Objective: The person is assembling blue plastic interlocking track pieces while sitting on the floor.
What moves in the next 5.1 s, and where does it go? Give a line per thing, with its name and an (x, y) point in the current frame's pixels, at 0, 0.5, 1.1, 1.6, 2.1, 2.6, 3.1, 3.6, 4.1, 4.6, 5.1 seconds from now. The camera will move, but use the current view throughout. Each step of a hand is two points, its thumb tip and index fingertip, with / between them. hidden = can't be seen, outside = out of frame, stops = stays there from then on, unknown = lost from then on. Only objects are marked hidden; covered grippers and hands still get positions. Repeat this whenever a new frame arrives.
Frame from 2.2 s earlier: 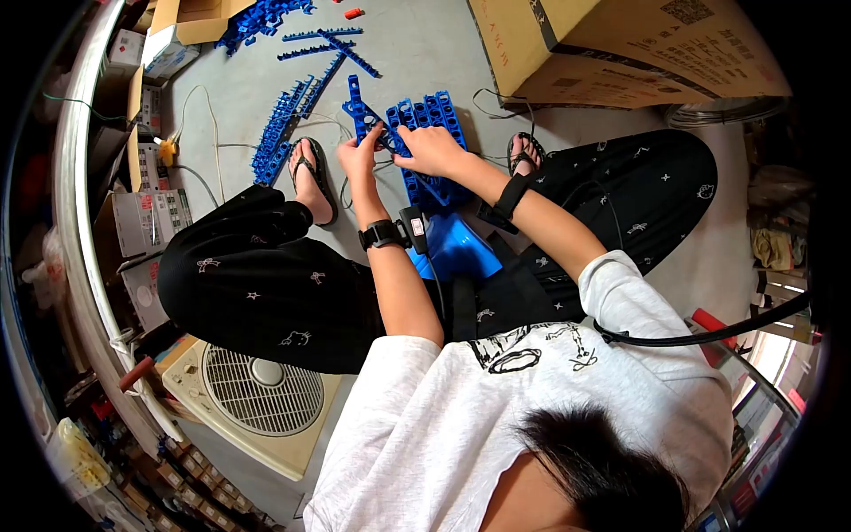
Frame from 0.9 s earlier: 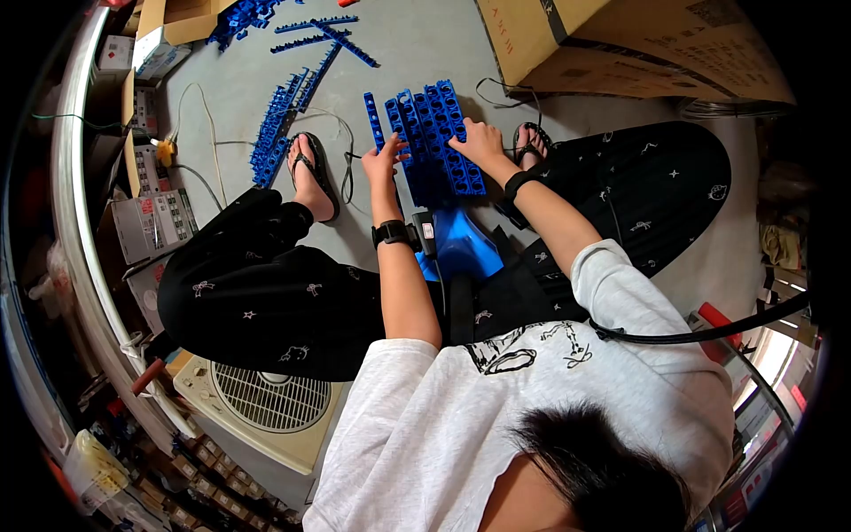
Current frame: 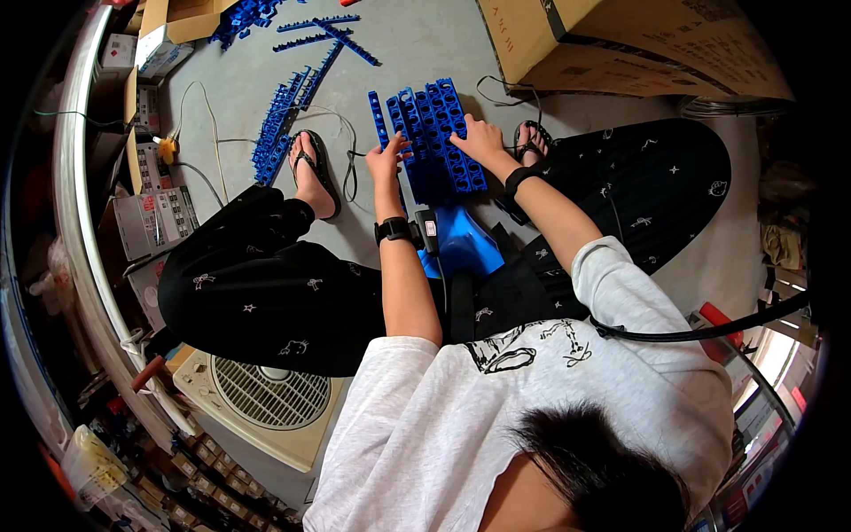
blue toothed plastic strip: (380, 130) (383, 132) (386, 133) (387, 135) (388, 136) (387, 137) (363, 139) (351, 145) (346, 128) (346, 116) (358, 108)
blue toothed plastic strip: (348, 41) (348, 41) (348, 41) (348, 41) (348, 41) (348, 41) (348, 41) (348, 41) (357, 68) (315, 26) (378, 93)
left hand: (401, 130)/(403, 137) (403, 131)/(405, 139) (404, 133)/(406, 142) (406, 134)/(407, 141) (408, 135)/(408, 142) (407, 136)/(408, 143) (377, 126)/(378, 135) (330, 134)/(346, 126) (331, 113)/(344, 117) (331, 108)/(338, 104) (352, 94)/(360, 87)
right hand: (455, 130)/(471, 122) (456, 129)/(472, 124) (455, 131)/(470, 120) (454, 130)/(469, 123) (454, 129)/(471, 121) (453, 129)/(473, 122) (448, 93)/(468, 93) (355, 40)/(359, 30) (349, 62)/(356, 55) (333, 44)/(343, 36) (400, 109)/(400, 113)

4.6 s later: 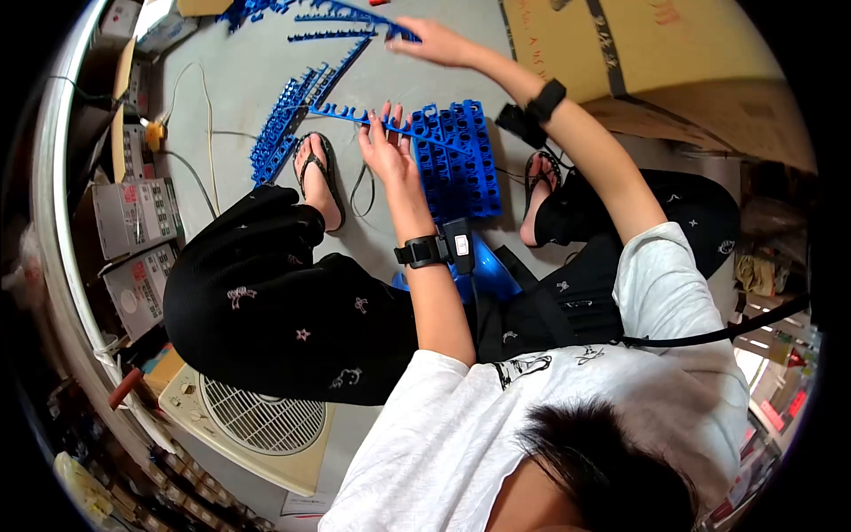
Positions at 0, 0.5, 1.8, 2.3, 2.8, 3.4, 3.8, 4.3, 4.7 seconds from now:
blue toothed plastic strip: (390, 126) (465, 151) (368, 152) (363, 150) (357, 148) (431, 196) stops
blue toothed plastic strip: (372, 19) (445, 110) (396, 77) hidden hidden (443, 54) (446, 109) (430, 145) (419, 146)
blue toothed plastic strip: (340, 70) (340, 70) (340, 70) (340, 70) (344, 79) (393, 85) (417, 103) (409, 144) (404, 149)
left hand: (371, 114)/(375, 110) (412, 105)/(415, 98) (374, 150)/(368, 155) unknown
right hand: (388, 43)/(394, 36) (463, 132)/(456, 135) (404, 79)/(408, 91) unknown

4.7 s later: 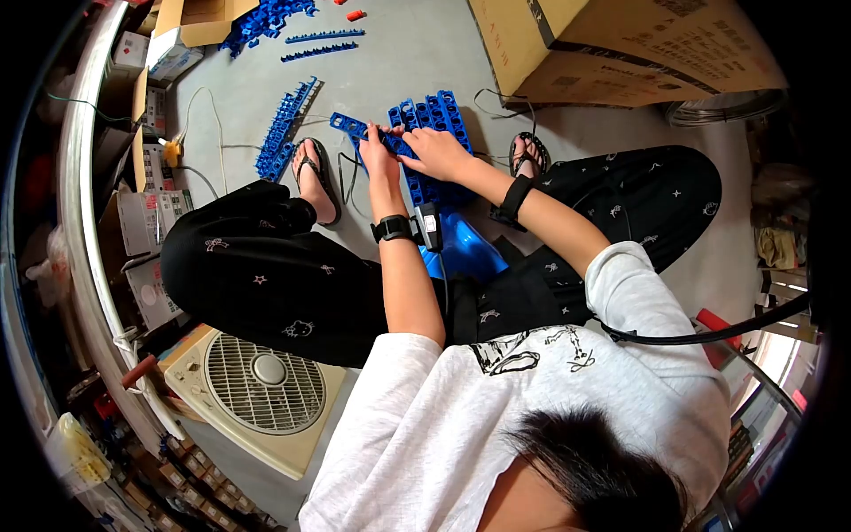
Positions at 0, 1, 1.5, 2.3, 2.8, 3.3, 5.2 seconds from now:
blue toothed plastic strip: (356, 144) (356, 144) (356, 144) (356, 144) (356, 144) (356, 144) (338, 139)
left hand: (368, 117)/(378, 123) (412, 129)/(403, 132) (412, 143)/(402, 140) (443, 150)/(439, 150) (450, 150)/(439, 148) (447, 152)/(441, 147) (380, 163)/(372, 168)
right hand: (402, 155)/(408, 134) (440, 152)/(459, 148) (441, 153)/(459, 152) (447, 155)/(457, 153) (465, 134)/(474, 135) (465, 139)/(473, 142) (339, 71)/(344, 65)

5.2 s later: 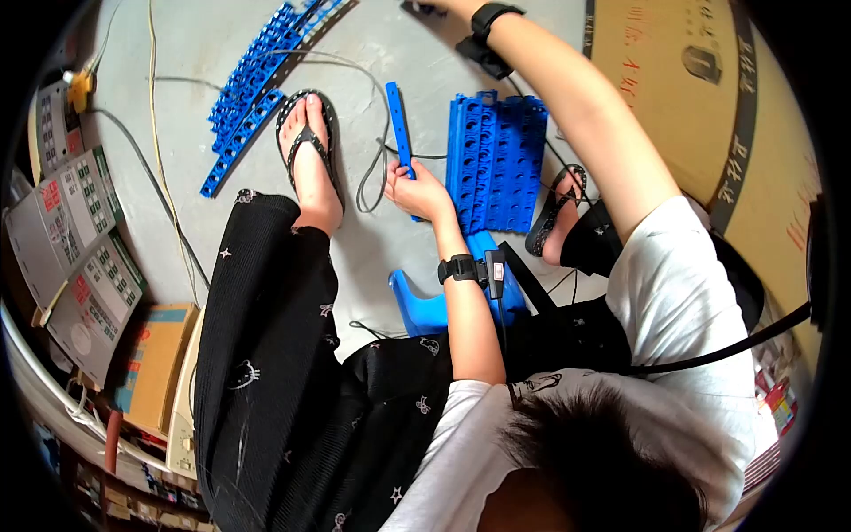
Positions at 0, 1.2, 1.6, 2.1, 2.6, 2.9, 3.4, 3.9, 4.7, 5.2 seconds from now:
blue toothed plastic strip: (402, 140) (435, 169) (464, 162) (506, 188) (475, 192) (459, 159) (524, 156) (569, 182) (545, 166) (518, 160)
blue toothed plastic strip: hidden (619, 224) (607, 275) (637, 331) (663, 339) (667, 356) (716, 371) stops
blue toothed plastic strip: hidden (532, 133) (514, 154) (511, 171) (484, 173) (469, 141) (572, 137) (565, 148) (543, 148) (530, 151)
left hand: (421, 159)/(408, 163) (435, 159)/(443, 169) (470, 161)/(471, 160) (506, 171)/(500, 167) (489, 167)/(475, 165) (475, 132)/(456, 124) (523, 142)/(518, 117) (566, 173)/(566, 149) (534, 152)/(527, 127) (509, 139)/(511, 133)
right hand: outside (532, 163)/(549, 133) (502, 187)/(512, 153) (516, 199)/(538, 166) (552, 162)/(556, 155) (549, 169)/(554, 162) (570, 142)/(553, 142) (571, 155)/(550, 151) (548, 158)/(533, 155) (540, 145)/(524, 141)

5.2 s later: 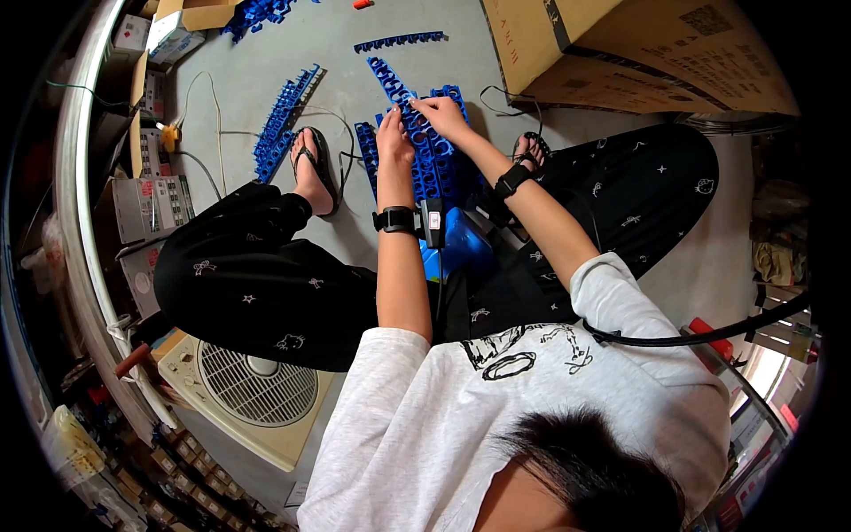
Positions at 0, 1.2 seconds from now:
blue toothed plastic strip: (398, 112) (385, 95)
blue toothed plastic strip: (414, 106) (409, 85)

